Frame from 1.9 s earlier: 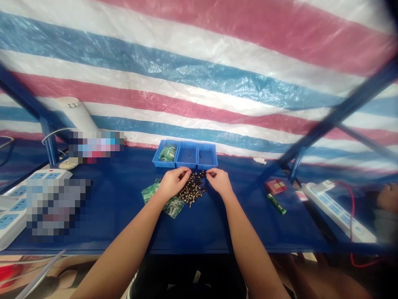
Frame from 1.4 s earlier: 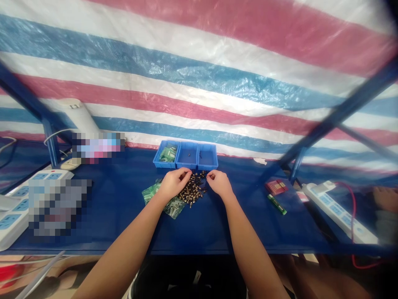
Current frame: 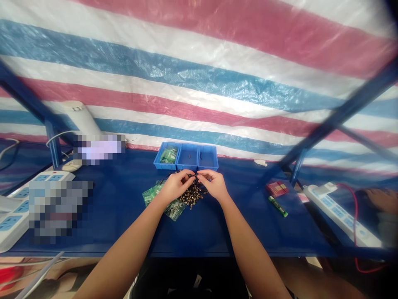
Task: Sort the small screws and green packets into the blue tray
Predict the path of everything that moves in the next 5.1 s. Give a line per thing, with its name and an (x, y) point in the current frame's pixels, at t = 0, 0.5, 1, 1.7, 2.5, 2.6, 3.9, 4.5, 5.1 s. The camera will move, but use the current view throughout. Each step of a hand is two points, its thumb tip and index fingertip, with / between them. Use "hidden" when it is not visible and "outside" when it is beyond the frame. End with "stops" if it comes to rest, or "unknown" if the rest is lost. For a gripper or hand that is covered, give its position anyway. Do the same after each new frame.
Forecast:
right hand: (199, 176)/(197, 173) (198, 177)/(197, 173) (198, 177)/(197, 173) (197, 177)/(196, 173) (198, 177)/(197, 174) (196, 178)/(196, 175) (210, 171)/(208, 170) (198, 175)/(196, 173) (198, 175)/(197, 175)

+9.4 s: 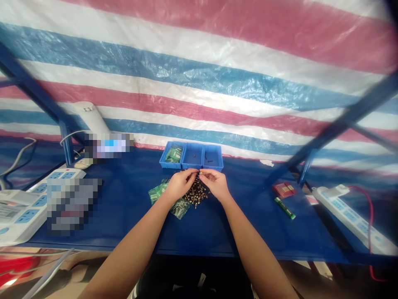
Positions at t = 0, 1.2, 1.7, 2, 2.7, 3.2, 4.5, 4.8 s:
right hand: (200, 177)/(200, 171) (207, 182)/(205, 180) (208, 182)/(203, 180) (209, 176)/(205, 175) (206, 176)/(203, 175) (203, 175)/(201, 174) stops

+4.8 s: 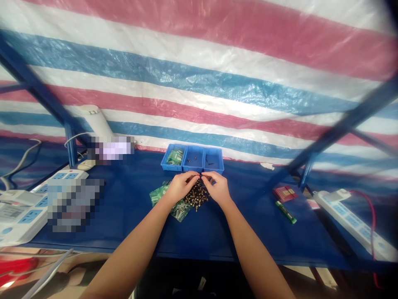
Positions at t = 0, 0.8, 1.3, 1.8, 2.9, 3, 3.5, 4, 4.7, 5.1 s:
small black screw: hidden hidden hidden hidden hidden hidden hidden (210, 182) (199, 175) (201, 176)
right hand: (204, 177)/(201, 175) (205, 177)/(202, 173) (204, 177)/(201, 173) (204, 177)/(201, 174) (204, 176)/(203, 174) (205, 176)/(205, 174) (212, 177)/(209, 176) (211, 182)/(209, 183) (201, 180)/(200, 174) (201, 177)/(203, 176)

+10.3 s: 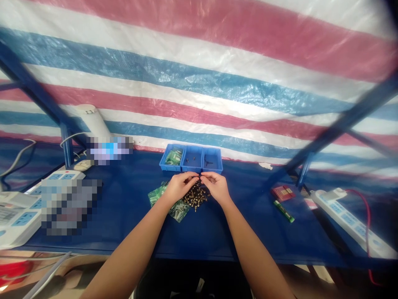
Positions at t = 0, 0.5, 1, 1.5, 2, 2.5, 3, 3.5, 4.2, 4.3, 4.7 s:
small black screw: (200, 175) (199, 175) (210, 165) hidden hidden hidden hidden hidden hidden hidden hidden
small black screw: hidden hidden hidden hidden hidden (208, 179) (200, 176) stops
right hand: (202, 178)/(201, 175) (199, 179)/(198, 177) (211, 168)/(209, 166) (210, 181)/(207, 177) (212, 180)/(210, 178) (211, 179)/(210, 180) (203, 177)/(200, 177) (200, 180)/(199, 177) stops

